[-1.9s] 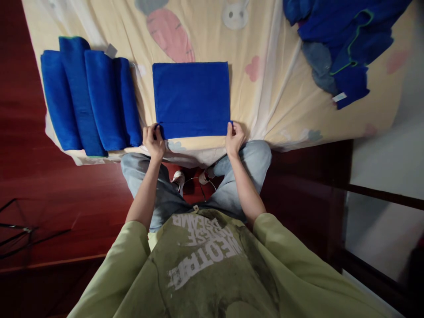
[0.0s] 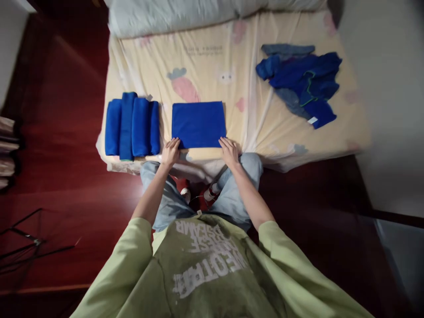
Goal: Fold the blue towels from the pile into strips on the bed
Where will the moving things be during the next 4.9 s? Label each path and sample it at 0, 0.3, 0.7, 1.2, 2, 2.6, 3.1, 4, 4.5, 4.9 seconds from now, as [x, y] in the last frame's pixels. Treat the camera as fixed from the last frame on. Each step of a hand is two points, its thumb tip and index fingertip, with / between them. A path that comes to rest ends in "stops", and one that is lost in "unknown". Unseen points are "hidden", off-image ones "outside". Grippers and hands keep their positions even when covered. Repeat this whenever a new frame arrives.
blue towel: [199, 125] [198, 133] [198, 137] [199, 139] [199, 139] [199, 140] [199, 140] [199, 143] stops
left hand: [177, 150]/[181, 141] [172, 155]/[180, 149] [171, 156]/[174, 151] [170, 148]/[171, 148] [173, 147]/[173, 147] [173, 148]/[172, 147] [174, 155]/[180, 150] [171, 150]/[172, 147] stops
right hand: [223, 149]/[217, 141] [228, 153]/[219, 150] [226, 154]/[219, 151] [226, 147]/[227, 151] [225, 150]/[225, 152] [226, 152]/[226, 148] [222, 159]/[216, 150] [225, 151]/[224, 149] stops

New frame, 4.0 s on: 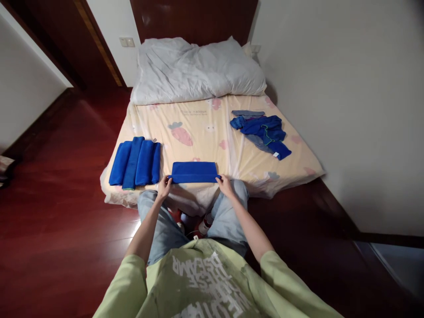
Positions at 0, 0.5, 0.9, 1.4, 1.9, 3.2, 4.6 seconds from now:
blue towel: [195, 172] [194, 174] [194, 175] [193, 175] [193, 175] [192, 175] [182, 165]
left hand: [171, 178]/[172, 176] [171, 177]/[171, 177] [172, 177]/[171, 177] [171, 179]/[173, 178] [174, 182]/[178, 176] [171, 172]/[171, 171] [157, 182]/[162, 177]
right hand: [216, 178]/[215, 177] [215, 177]/[215, 178] [214, 178]/[215, 177] [214, 182]/[208, 179] [214, 185]/[209, 176] [213, 170]/[213, 172] [192, 151]/[188, 152]

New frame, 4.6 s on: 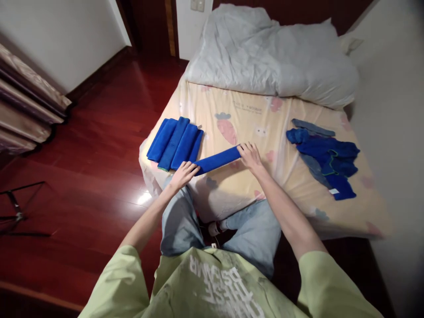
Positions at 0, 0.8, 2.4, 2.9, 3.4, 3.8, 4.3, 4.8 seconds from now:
blue towel: [218, 160] [175, 143] stops
blue towel with white tag: [337, 180] [337, 180] [337, 180] [346, 169] [400, 158] [405, 164] [407, 173] [335, 155]
left hand: [194, 172]/[200, 168] [165, 167]/[170, 158] unknown
right hand: [239, 152]/[234, 151] [186, 126]/[185, 128] [331, 196]/[332, 189] [360, 189]/[364, 179] outside outside unknown

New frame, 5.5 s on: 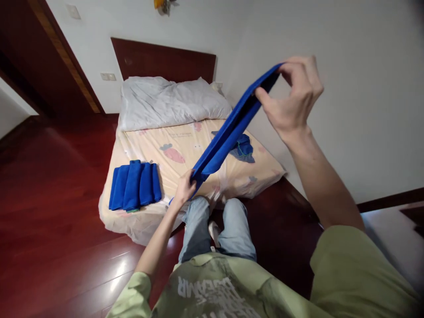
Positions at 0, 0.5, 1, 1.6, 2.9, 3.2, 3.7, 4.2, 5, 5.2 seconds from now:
blue towel with white tag: [227, 137] [227, 169] [219, 184] [217, 175] [209, 138] [209, 153] [208, 170] [207, 173] [202, 177] [201, 178]
left hand: [193, 181]/[198, 172] [147, 199]/[152, 195] [146, 183]/[144, 184] [140, 169]/[136, 169] [160, 138]/[161, 138] [166, 164]/[167, 164] [168, 190]/[168, 191] [173, 193]/[173, 192] [169, 162]/[168, 161] [168, 161]/[165, 164]
right hand: [259, 87]/[271, 72] [293, 124]/[291, 122] [281, 158]/[280, 156] [287, 164]/[286, 164] unknown

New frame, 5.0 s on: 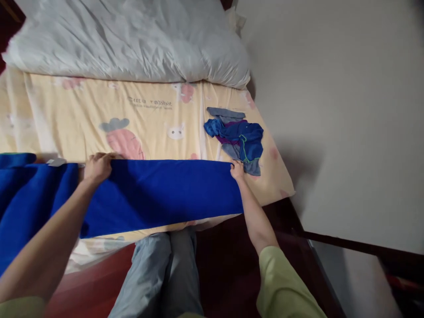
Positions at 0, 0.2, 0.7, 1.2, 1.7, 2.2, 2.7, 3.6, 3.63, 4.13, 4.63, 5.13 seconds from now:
blue towel with white tag: [169, 193] [168, 193] [168, 192] [173, 190] [172, 191] [173, 192] [175, 198] [175, 198] [175, 198] [176, 197] [177, 191] [178, 190]
left hand: [111, 159]/[113, 155] [113, 156]/[109, 159] [112, 152]/[104, 157] [127, 169]/[116, 159] [118, 217]/[108, 200] [117, 217]/[105, 204] [147, 296]/[140, 271] [149, 310]/[150, 284] [149, 309]/[150, 283] [150, 287]/[155, 268] [175, 171]/[180, 169] [179, 161]/[179, 160]
right hand: [232, 165]/[230, 161] [230, 165]/[228, 164] [228, 161]/[230, 159] [222, 165]/[226, 160] [230, 188]/[234, 179] [227, 189]/[232, 182] [160, 299]/[157, 283] [188, 232]/[183, 233] [187, 231]/[182, 232] [182, 220]/[179, 219] unknown

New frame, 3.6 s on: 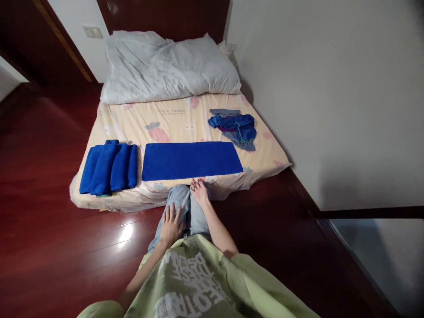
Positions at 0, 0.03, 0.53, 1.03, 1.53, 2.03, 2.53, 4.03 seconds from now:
blue towel with white tag: [191, 160] [191, 160] [192, 160] [192, 160] [193, 160] [192, 160] [193, 161] [173, 169]
left hand: [180, 221]/[180, 206] [180, 220]/[180, 206] [180, 206]/[182, 200] [190, 146]/[194, 146] [193, 144]/[193, 144] [192, 141]/[193, 141] [192, 139]/[193, 140] [103, 148]/[99, 144]

